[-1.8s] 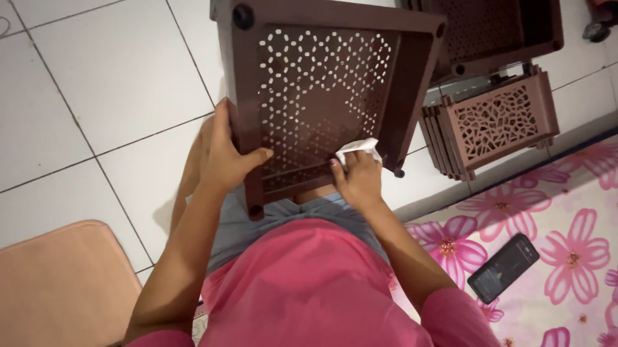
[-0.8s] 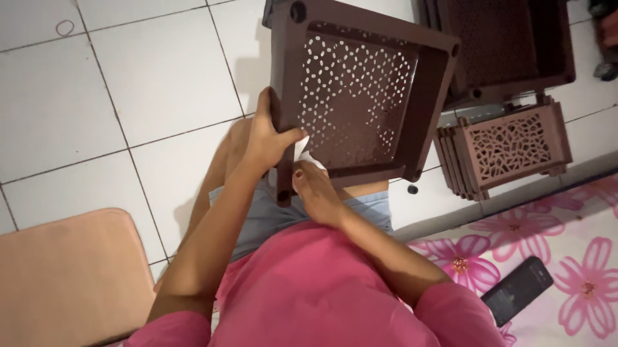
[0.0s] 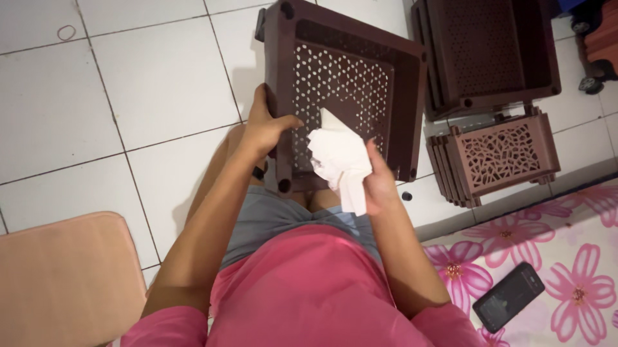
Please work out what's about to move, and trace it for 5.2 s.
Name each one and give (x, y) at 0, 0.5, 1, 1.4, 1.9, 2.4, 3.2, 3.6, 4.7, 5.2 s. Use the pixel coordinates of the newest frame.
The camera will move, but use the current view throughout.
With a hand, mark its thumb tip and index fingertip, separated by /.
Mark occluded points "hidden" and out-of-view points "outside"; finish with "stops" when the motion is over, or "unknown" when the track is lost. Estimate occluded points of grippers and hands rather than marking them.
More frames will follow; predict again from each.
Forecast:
brown perforated plastic tray with wheels: (343, 104) (338, 101) (330, 106) (325, 107) (327, 113) (328, 117) (341, 126) (348, 119) (364, 116) (366, 119)
white tissue: (341, 160) (319, 171) (312, 169) (363, 154) (375, 153) (414, 156) (396, 165) (365, 170) (329, 85) (337, 68)
left hand: (298, 122)/(273, 85) (297, 114)/(277, 84) (287, 123)/(264, 91) (279, 121)/(260, 90) (276, 132)/(262, 98) (281, 146)/(254, 103) (286, 166)/(261, 113) (288, 157)/(260, 106) (316, 148)/(290, 105) (313, 151)/(288, 106)
right hand: (372, 141)/(333, 138) (343, 173)/(328, 159) (295, 200)/(296, 185) (362, 173)/(361, 159) (372, 171)/(385, 156) (417, 170)/(415, 167) (366, 169)/(377, 169) (332, 182)/(340, 180) (338, 117)/(310, 101) (314, 94)/(306, 72)

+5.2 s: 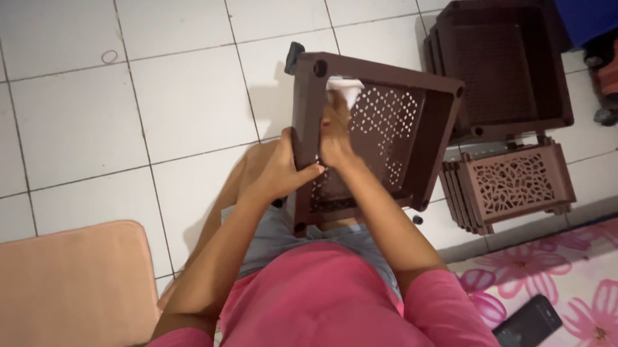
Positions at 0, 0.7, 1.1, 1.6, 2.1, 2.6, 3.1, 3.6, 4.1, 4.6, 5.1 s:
brown perforated plastic tray with wheels: (369, 140) (366, 142) (354, 142) (345, 145) (344, 144) (344, 141) (350, 141) (356, 140) (358, 144) (367, 147) (371, 147)
white tissue: (343, 93) (336, 101) (379, 108) (392, 108) (392, 142) (394, 179) (423, 172) (462, 131) (448, 76) (380, 55) (372, 53)
left hand: (319, 168)/(297, 126) (313, 168)/(294, 129) (307, 166)/(285, 127) (303, 168)/(280, 128) (302, 167)/(279, 133) (301, 161)/(280, 134) (301, 166)/(282, 133) (303, 170)/(286, 130) (307, 173)/(283, 123) (315, 174)/(294, 127) (315, 177)/(288, 124)
right hand: (321, 116)/(314, 96) (320, 123)/(328, 96) (363, 118)/(377, 99) (380, 115)/(398, 100) (375, 153)/(392, 139) (378, 184)/(385, 185) (446, 168)/(416, 148) (468, 142)/(459, 127) (446, 78)/(448, 65) (377, 68)/(368, 63) (361, 86)/(375, 50)

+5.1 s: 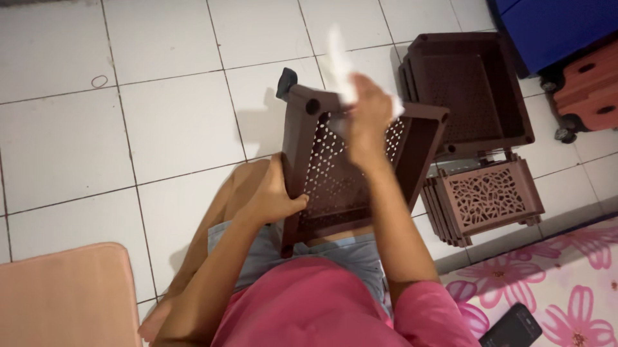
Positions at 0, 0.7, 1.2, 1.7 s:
white tissue: (350, 85) (358, 99) (357, 98) (341, 83)
left hand: (304, 199)/(277, 151) (311, 199)/(287, 151) (312, 199)/(293, 154) (317, 197)/(293, 151)
right hand: (342, 114)/(353, 83) (351, 108)/(352, 85) (353, 109)/(356, 87) (339, 102)/(333, 71)

